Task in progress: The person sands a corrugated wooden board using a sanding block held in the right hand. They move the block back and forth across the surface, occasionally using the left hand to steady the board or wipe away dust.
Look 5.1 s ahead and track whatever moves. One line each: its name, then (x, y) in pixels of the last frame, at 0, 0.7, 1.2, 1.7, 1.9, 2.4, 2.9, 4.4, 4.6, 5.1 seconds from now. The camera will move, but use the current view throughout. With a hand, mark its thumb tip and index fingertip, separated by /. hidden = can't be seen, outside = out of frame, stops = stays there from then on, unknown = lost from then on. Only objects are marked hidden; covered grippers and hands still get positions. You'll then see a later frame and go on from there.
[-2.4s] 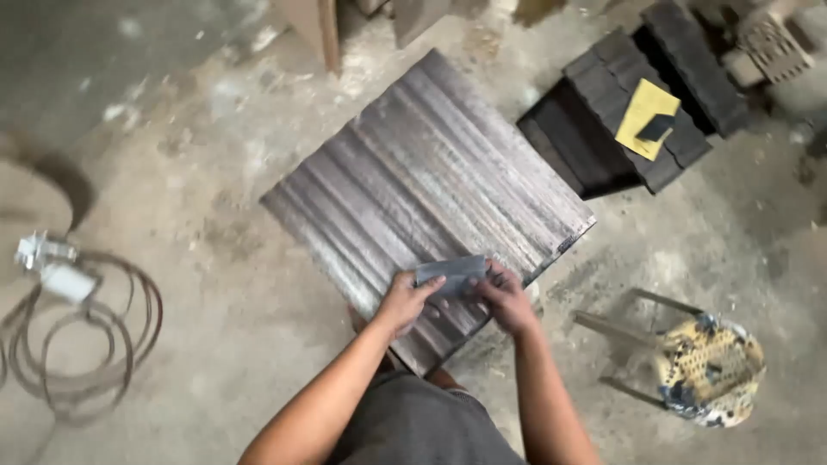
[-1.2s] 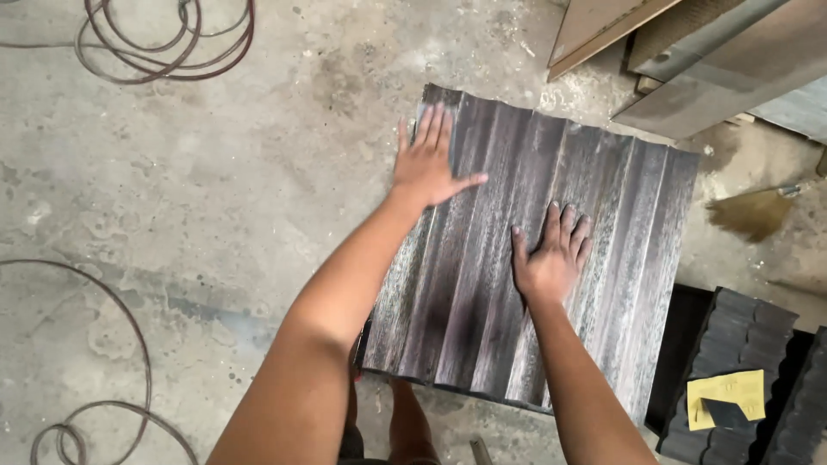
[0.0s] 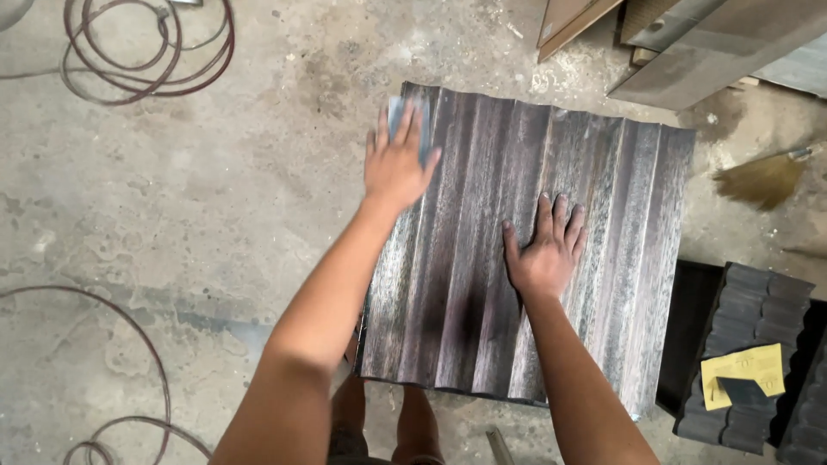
gray folded sandpaper: (408, 129) (411, 108) (404, 133) (400, 185) (418, 104) (423, 108) (401, 241) (388, 321) (382, 362) (388, 378)
left hand: (442, 147)/(419, 110) (466, 139)/(424, 81) (463, 180)/(417, 111) (459, 231)/(415, 162) (480, 146)/(431, 84) (479, 155)/(436, 88) (445, 284)/(416, 216) (443, 364)/(400, 287) (442, 406)/(391, 330) (439, 426)/(397, 350)

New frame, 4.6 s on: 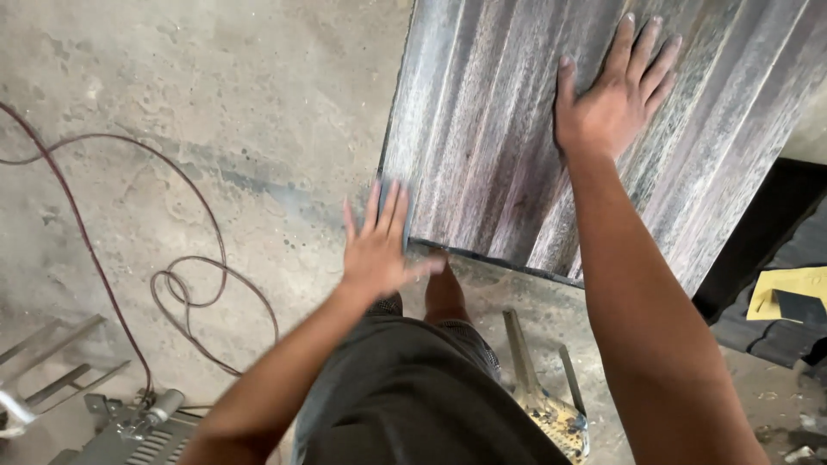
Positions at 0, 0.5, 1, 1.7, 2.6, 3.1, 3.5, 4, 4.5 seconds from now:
gray folded sandpaper: (390, 214) (395, 231) (383, 239) (388, 234) (372, 274) (393, 235) (395, 231) (387, 221) (391, 226)
left hand: (448, 263)/(405, 185) (442, 282)/(408, 205) (421, 275)/(396, 216) (396, 272)/(400, 222) (384, 296)/(386, 250) (411, 268)/(401, 218) (414, 262)/(403, 213) (396, 255)/(401, 202) (431, 251)/(405, 194)

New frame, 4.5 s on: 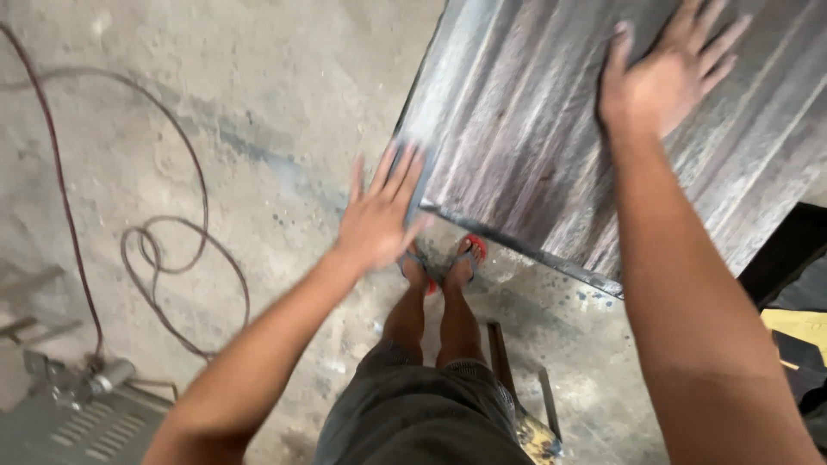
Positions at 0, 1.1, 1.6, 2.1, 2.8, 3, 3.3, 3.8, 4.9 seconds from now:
gray folded sandpaper: (403, 176) (432, 161) (479, 27) outside (413, 107) outside outside hidden (504, 92)
corrugated wooden board: (620, 71) (620, 71) (620, 71) (620, 71) (620, 71) (641, 72) (645, 70) (641, 75) (632, 90)
left hand: (444, 210)/(424, 143) (481, 224)/(445, 131) outside outside (421, 139)/(429, 66) outside outside (448, 25)/outside (515, 131)/(540, 64)
right hand: (625, 17)/outside (633, 20)/outside (623, 35)/outside (630, 23)/outside (631, 18)/outside (630, 21)/outside (635, 8)/outside (632, 34)/outside (635, 53)/(703, 3)

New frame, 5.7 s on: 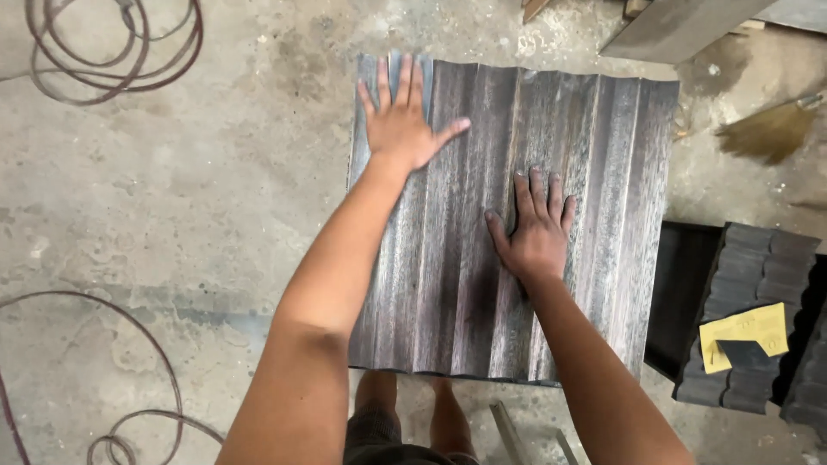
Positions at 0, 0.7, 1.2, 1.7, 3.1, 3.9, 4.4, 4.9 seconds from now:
gray folded sandpaper: (408, 85) (410, 127) (414, 77) (406, 107) (410, 227) (422, 82) (411, 297) (452, 172)
left hand: (472, 119)/(416, 62) (483, 185)/(425, 113) (482, 118)/(431, 57) (476, 158)/(420, 88) (471, 283)/(424, 206) (487, 123)/(433, 63) (404, 329)/(421, 304) (376, 165)/(399, 141)
right hand: (489, 212)/(519, 171) (486, 213)/(520, 172) (486, 213)/(519, 174) (488, 210)/(520, 170) (489, 215)/(521, 170) (492, 210)/(520, 175) (503, 236)/(532, 189) (431, 190)/(449, 196)

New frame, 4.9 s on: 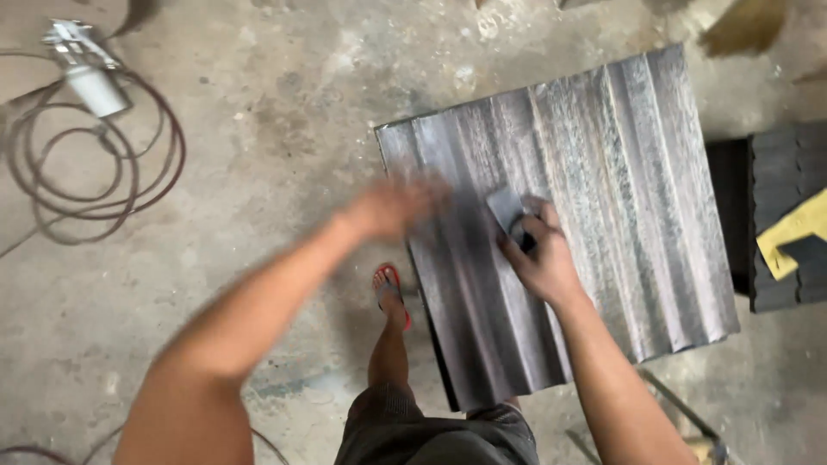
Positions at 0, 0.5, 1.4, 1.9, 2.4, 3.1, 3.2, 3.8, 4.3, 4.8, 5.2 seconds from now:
gray folded sandpaper: (508, 213) (439, 144) (434, 145) (432, 140) (442, 169) (436, 147) (437, 153) (435, 146) (429, 133) (435, 165) (442, 168)
corrugated wooden board: (558, 230) (566, 233) (568, 231) (566, 227) (566, 224) (563, 224) (564, 221) (560, 219) (560, 218) stops
left hand: (431, 228)/(441, 196) (397, 121)/(396, 117) (398, 123)/(398, 133) (395, 121)/(397, 132) (394, 120)/(398, 130) (396, 124)/(398, 133) (397, 123)/(399, 133) (396, 121)/(398, 130) (395, 122)/(398, 131) (396, 124)/(398, 133) (396, 125)/(395, 126)
right hand: (497, 237)/(512, 234) (419, 166)/(423, 134) (415, 169)/(421, 128) (414, 166)/(419, 127) (427, 190)/(427, 155) (417, 164)/(422, 132) (423, 178)/(426, 143) (418, 174)/(423, 137) (414, 165)/(417, 121) (418, 188)/(421, 150) (402, 192)/(426, 151)

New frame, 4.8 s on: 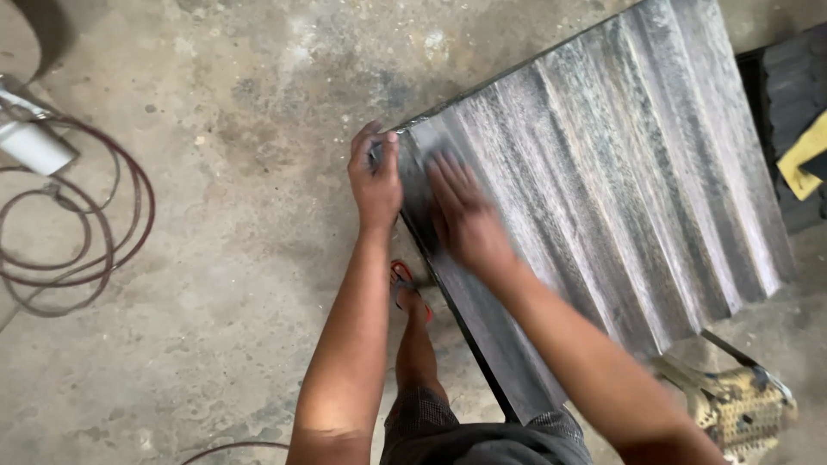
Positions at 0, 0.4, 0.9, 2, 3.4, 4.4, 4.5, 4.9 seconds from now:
gray folded sandpaper: (448, 176) (454, 175) (548, 332) (538, 307) (552, 340) (525, 280) (548, 315) (553, 316)
corrugated wooden board: (597, 207) (595, 197) (598, 199) (629, 247) stops
left hand: (391, 136)/(394, 143) (389, 133)/(387, 134) (391, 129)/(389, 131) (530, 193)/(499, 135) (523, 191)/(494, 133) stops
right hand: (433, 205)/(429, 163) (414, 211)/(433, 160) (506, 382)/(524, 320) (504, 323)/(502, 288) (529, 355)/(519, 324) (496, 288)/(492, 254) (522, 328)/(515, 286) (527, 329)/(522, 289)

